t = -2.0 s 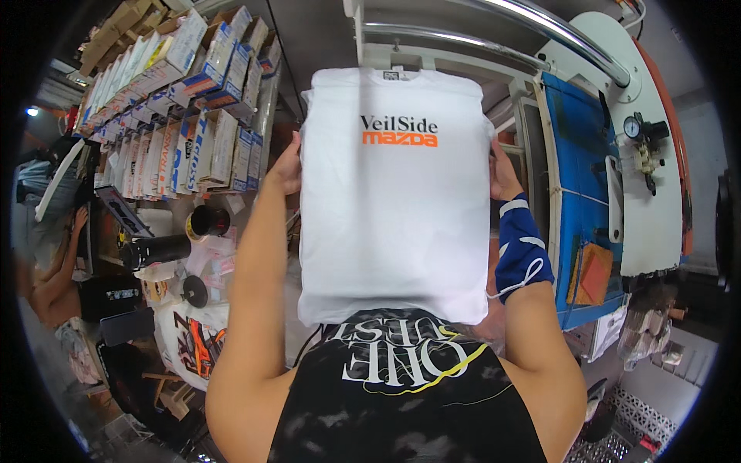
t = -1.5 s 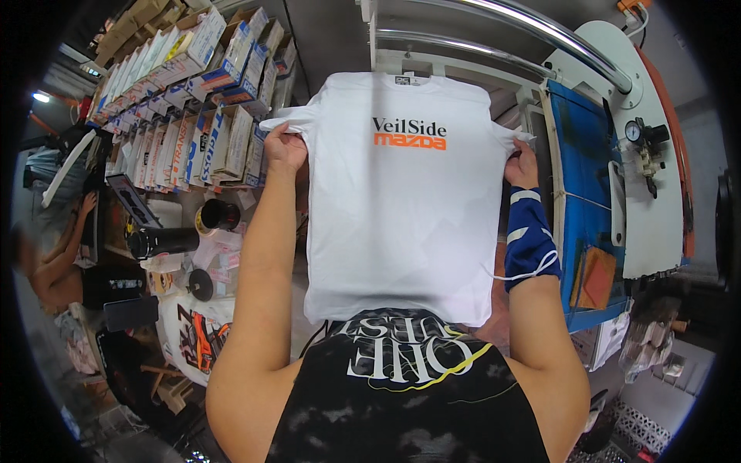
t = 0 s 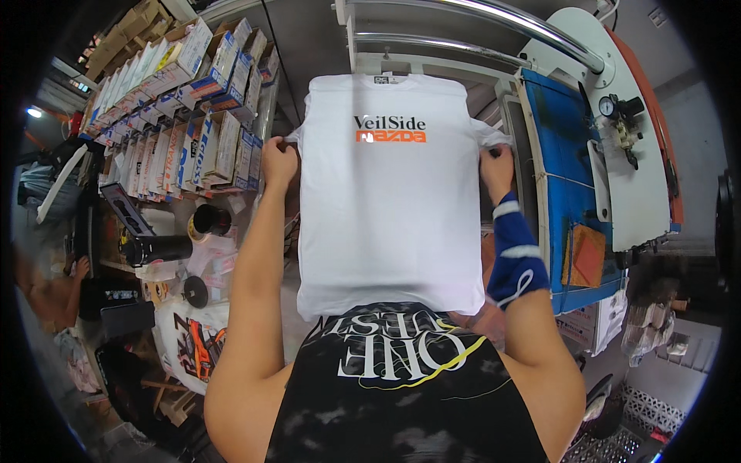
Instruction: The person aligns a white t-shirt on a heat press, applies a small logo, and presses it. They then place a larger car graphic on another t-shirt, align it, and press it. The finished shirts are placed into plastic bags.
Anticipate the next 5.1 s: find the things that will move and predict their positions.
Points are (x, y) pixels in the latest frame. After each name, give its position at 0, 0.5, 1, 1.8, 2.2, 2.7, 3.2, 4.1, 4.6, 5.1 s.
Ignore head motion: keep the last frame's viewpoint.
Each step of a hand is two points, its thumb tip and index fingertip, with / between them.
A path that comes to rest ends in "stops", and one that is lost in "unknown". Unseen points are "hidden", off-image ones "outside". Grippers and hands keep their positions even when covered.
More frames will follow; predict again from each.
white t-shirt with VeilSide Mazda logo: (390, 191) (394, 206) (398, 294) stops
heat press head with blue platen: (593, 176) (593, 176) (592, 171) (485, 161) (409, 150) (410, 122) stops
left hand: (288, 146)/(280, 140) (336, 227)/(336, 215) (359, 251)/(356, 227) (287, 278)/(281, 267) (293, 333)/(285, 326) (408, 431)/(404, 429) outside (436, 462)/outside (438, 461)/outside outside
right hand: (482, 149)/(494, 143) (634, 243)/(638, 243) (612, 228)/(621, 234) (483, 260)/(575, 238) (387, 266)/(460, 236) (312, 413)/(294, 404) outside outside outside outside

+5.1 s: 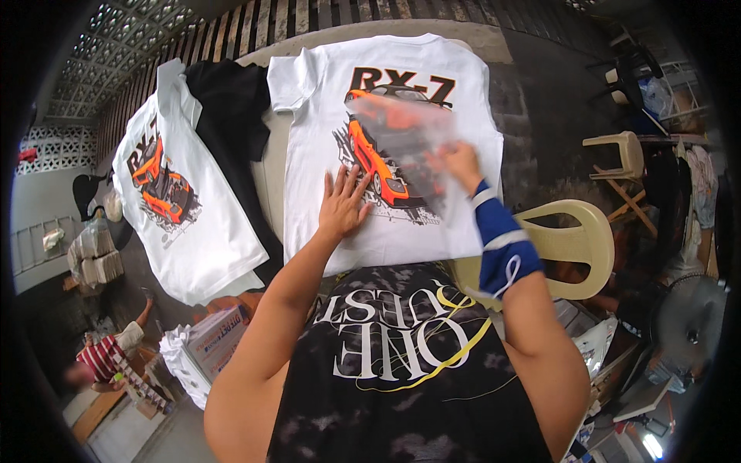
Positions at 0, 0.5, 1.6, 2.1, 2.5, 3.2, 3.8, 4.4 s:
white t-shirt with RX-7 car print: (388, 150) (393, 150) (383, 141) (474, 239) (358, 398) (278, 456) outside outside
large translucent transfer film: (403, 133) (585, 261) hidden hidden hidden hidden hidden hidden
left hand: (372, 200)/(370, 171) (374, 205)/(370, 175) (305, 124)/(273, 123) (397, 287)/(413, 296) (363, 445)/(369, 427) outside outside unknown
right hand: (441, 150)/(443, 148) (555, 303)/(562, 307) (430, 330)/(427, 330) (488, 337)/(480, 310) (355, 417)/(365, 414) (254, 446)/(257, 450) outside outside

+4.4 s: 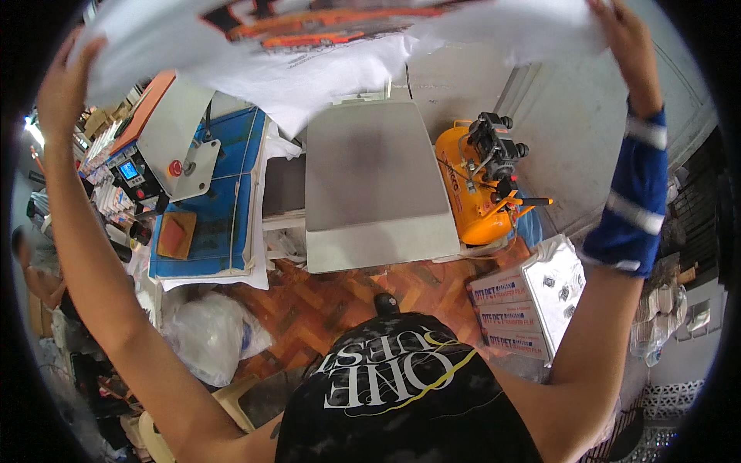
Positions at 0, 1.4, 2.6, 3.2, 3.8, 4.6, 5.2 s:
white t-shirt with VeilSide Mazda logo: (259, 220) (259, 220) (259, 220) (259, 220) (259, 220) (192, 215) (203, 177)
heat press head with blue platen: (191, 174) (191, 174) (198, 165) (266, 160) (293, 145) (196, 145) (196, 145)
white t-shirt with RX-7 car print: (330, 41) (353, 216) (244, 221) stops
left hand: (99, 51)/(84, 42) (337, 324)/(333, 306) (194, 187)/(165, 201) (199, 280)/(200, 275) (194, 309)/(203, 312) (155, 289)/(157, 290) (96, 203)/(103, 209)
right hand: outside/(587, 5) (378, 178)/(380, 171) (433, 208)/(434, 204) (296, 155)/(315, 120) (349, 121)/(384, 119) (255, 274)/(262, 283) (219, 169)/(222, 170)

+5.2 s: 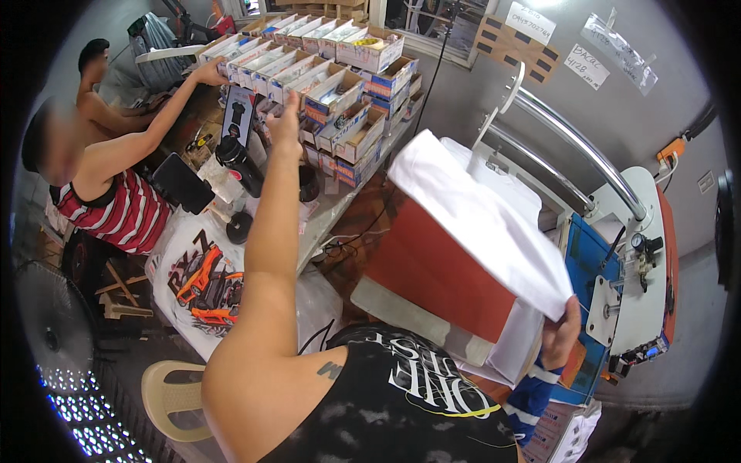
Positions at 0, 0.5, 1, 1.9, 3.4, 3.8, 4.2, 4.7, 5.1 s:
white t-shirt with VeilSide Mazda logo: (486, 220) (465, 224) (466, 220) (466, 222) (502, 189) (504, 221) (463, 244) (460, 243) (480, 224)
row of white and blue cardboard boxes: (278, 72) (291, 69) (289, 71) (302, 67) (327, 40) stops
left hand: (288, 92)/(288, 106) (322, 82)/(308, 91) (314, 78)/(310, 87) (313, 83)/(316, 81) (413, 107)/(416, 111) (390, 196)/(393, 175) (416, 180)/(414, 178) (436, 142)/(438, 142) (457, 155)/(467, 144)
right hand: (576, 299)/(563, 287) (509, 301)/(503, 297) (497, 296)/(488, 296) (488, 288)/(483, 295) (599, 219)/(592, 210) (595, 319)/(592, 317) (530, 270)/(531, 269) (544, 209)/(543, 217) (557, 196)/(561, 201)

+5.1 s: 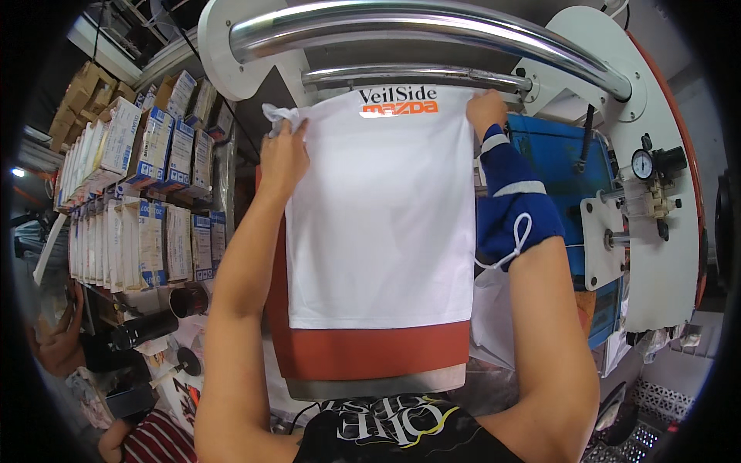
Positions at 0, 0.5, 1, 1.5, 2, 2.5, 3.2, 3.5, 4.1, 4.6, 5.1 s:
white t-shirt with VeilSide Mazda logo: (382, 203) (378, 213) (390, 211) (392, 212) (400, 214) (396, 214) (398, 219) (402, 219) (393, 217) stops
left hand: (296, 144)/(299, 119) (313, 120)/(301, 133) (284, 164)/(279, 160) (317, 271)/(308, 265) (327, 287)/(322, 279) (322, 167)/(315, 143) (341, 307)/(342, 279) (336, 311)/(336, 305) (343, 244)/(330, 208) (322, 186)/(303, 166) (288, 345)/(285, 334)
right hand: (470, 94)/(479, 96) (443, 134)/(435, 148) (469, 114)/(476, 116) (480, 252)/(471, 248) (482, 257)/(485, 262) (419, 309)/(432, 283) (480, 273)/(472, 279) (490, 265)/(488, 268) (485, 192)/(468, 199) (403, 311)/(414, 275) (364, 328)/(377, 294)

